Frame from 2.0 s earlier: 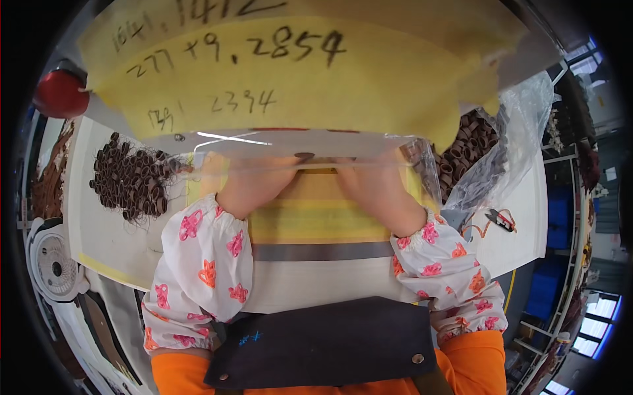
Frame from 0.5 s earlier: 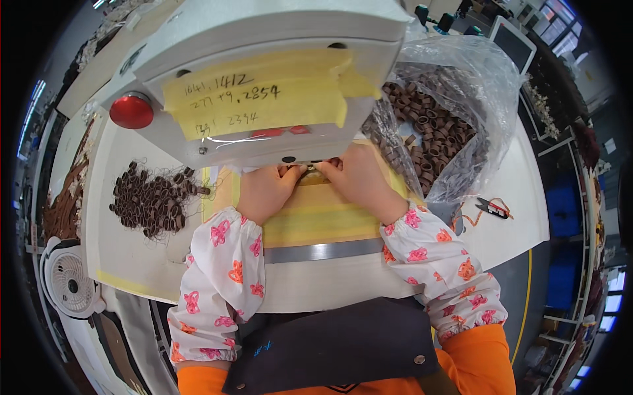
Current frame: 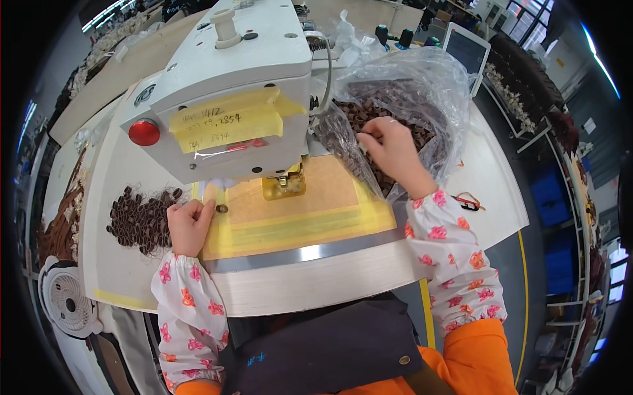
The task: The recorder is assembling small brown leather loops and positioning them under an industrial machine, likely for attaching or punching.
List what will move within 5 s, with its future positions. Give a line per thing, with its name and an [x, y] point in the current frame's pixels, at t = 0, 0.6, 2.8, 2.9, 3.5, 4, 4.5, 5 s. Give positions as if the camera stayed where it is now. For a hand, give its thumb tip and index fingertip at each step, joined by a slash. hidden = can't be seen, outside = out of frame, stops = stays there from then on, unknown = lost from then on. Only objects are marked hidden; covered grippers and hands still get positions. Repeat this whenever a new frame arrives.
small brown leather loop: hidden hidden [283, 199] [285, 200] [282, 194] [274, 203] [286, 193] [286, 185]
left hand: [212, 205]/[205, 219] [219, 200]/[208, 216] [282, 205]/[277, 198] [282, 205]/[277, 199] [276, 198]/[275, 194] [282, 209]/[277, 203] [283, 199]/[278, 194] [280, 187]/[273, 184]
right hand: [361, 136]/[368, 131] [383, 116]/[403, 104] [293, 204]/[284, 195] [292, 203]/[285, 194] [290, 200]/[289, 189] [290, 216]/[280, 203] [294, 197]/[296, 188] [293, 181]/[294, 175]

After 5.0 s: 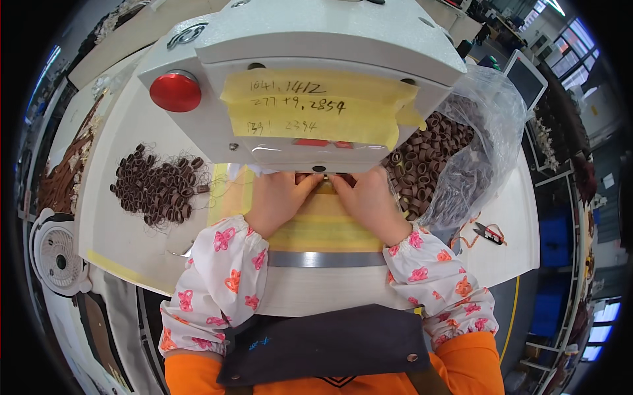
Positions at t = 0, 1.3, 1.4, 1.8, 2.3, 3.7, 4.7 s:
small brown leather loop: hidden hidden hidden hidden [317, 188] [326, 179] [322, 177]
left hand: [318, 178]/[309, 172] [313, 174]/[306, 170] [312, 174]/[305, 169] [311, 175]/[303, 174] [310, 189]/[316, 178] [316, 177]/[306, 179] [315, 174]/[308, 175]
right hand: [335, 175]/[339, 168] [332, 173]/[340, 171] [333, 173]/[341, 172] [338, 173]/[347, 172] [319, 198]/[324, 192] [338, 176]/[342, 171] [336, 175]/[343, 173]

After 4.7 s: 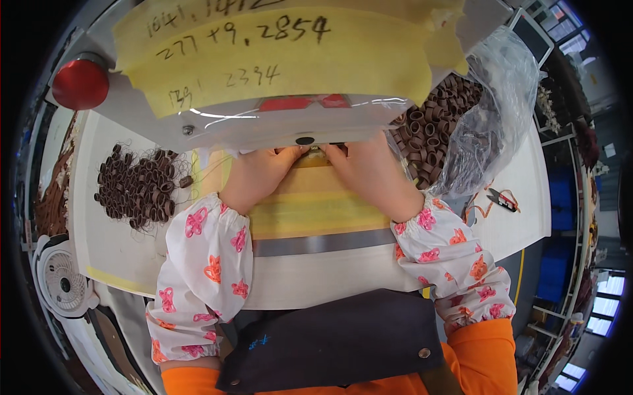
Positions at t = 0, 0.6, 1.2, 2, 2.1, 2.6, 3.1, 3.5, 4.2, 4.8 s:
small brown leather loop: [315, 148] [317, 144] [234, 168] stops
small brown leather loop: hidden hidden hidden hidden [335, 150] [327, 158] [326, 155] [330, 169] [321, 162] [321, 149]
left hand: [306, 145]/[298, 147] [312, 142]/[295, 148] [216, 160]/[208, 178] [299, 149]/[287, 145] [304, 150]/[293, 145] [306, 156]/[302, 151] [303, 146]/[293, 144] [322, 172]/[310, 166] [317, 170]/[308, 162] [314, 153]/[303, 145]
right hand: [330, 144]/[338, 140] [330, 144]/[337, 141] [396, 96]/[405, 94] [353, 129]/[347, 116] [338, 153]/[331, 139] [331, 163]/[326, 144] [329, 161]/[329, 145] [326, 173]/[326, 160] [324, 172]/[327, 161] [331, 148]/[335, 142]

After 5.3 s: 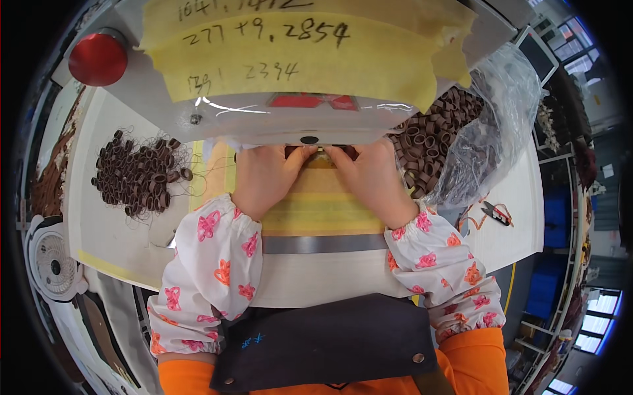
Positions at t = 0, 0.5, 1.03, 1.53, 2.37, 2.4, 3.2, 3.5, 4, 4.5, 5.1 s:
small brown leather loop: [320, 150] [319, 150] [315, 148] [318, 145] [194, 175] stops
left hand: [312, 148]/[306, 142] [306, 146]/[302, 144] [305, 146]/[300, 144] [307, 147]/[297, 144] [324, 175]/[322, 165] [320, 171]/[318, 160] [311, 150]/[309, 143] [304, 148]/[306, 142] [301, 150]/[299, 142] [304, 150]/[300, 147] [310, 147]/[292, 154]
right hand: [334, 150]/[338, 146] [331, 147]/[338, 142] [328, 145]/[338, 143] [332, 145]/[342, 143] [324, 217]/[326, 205] [325, 202]/[327, 192] [332, 151]/[340, 147] [335, 149]/[341, 144] [335, 147]/[341, 140] [329, 149]/[337, 146] [325, 149]/[335, 146]

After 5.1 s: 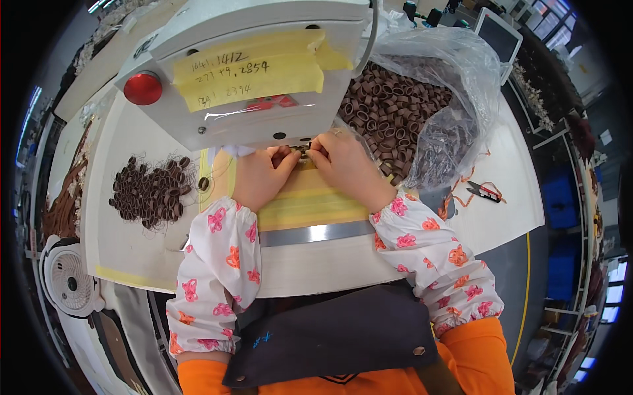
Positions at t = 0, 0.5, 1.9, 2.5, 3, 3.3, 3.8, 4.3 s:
small brown leather loop: [304, 151] [238, 169] stops
small brown leather loop: hidden hidden [309, 164] [300, 169] [308, 170] [299, 178] [297, 177] [305, 163]
left hand: [298, 155]/[285, 164] [223, 175]/[218, 178] [301, 164]/[299, 157] [301, 179]/[302, 165] [306, 176]/[300, 171] [304, 182]/[300, 177] [306, 181]/[300, 178] [298, 168]/[292, 163]
right hand: [311, 156]/[320, 152] [376, 119]/[377, 113] [320, 170]/[321, 156] [311, 173]/[311, 165] [314, 179]/[309, 166] [312, 187]/[302, 174] [311, 186]/[304, 175] [311, 168]/[312, 157]

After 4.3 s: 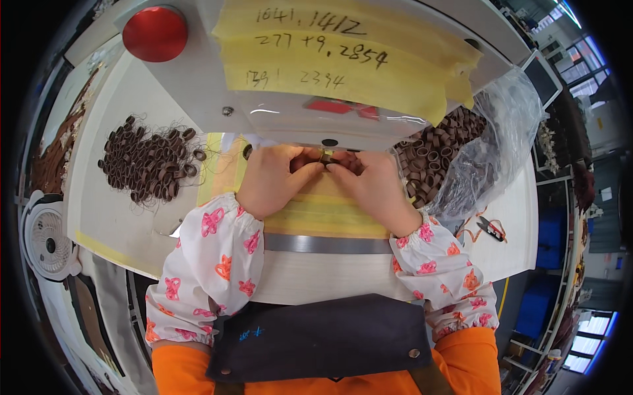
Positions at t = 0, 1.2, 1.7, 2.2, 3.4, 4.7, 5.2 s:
small brown leather loop: [326, 162] [328, 153] [327, 152] [326, 148] [210, 155] stops
left hand: [317, 166]/[311, 158] [317, 153]/[309, 149] [321, 150]/[303, 155] [314, 148]/[305, 141] [314, 169]/[314, 157] [318, 152]/[305, 158] [317, 151]/[310, 155]
right hand: [332, 169]/[335, 156] [341, 154]/[350, 151] [340, 152]/[351, 151] [338, 150]/[348, 150] [326, 167]/[333, 165] [342, 154]/[351, 153] [339, 152]/[349, 150]

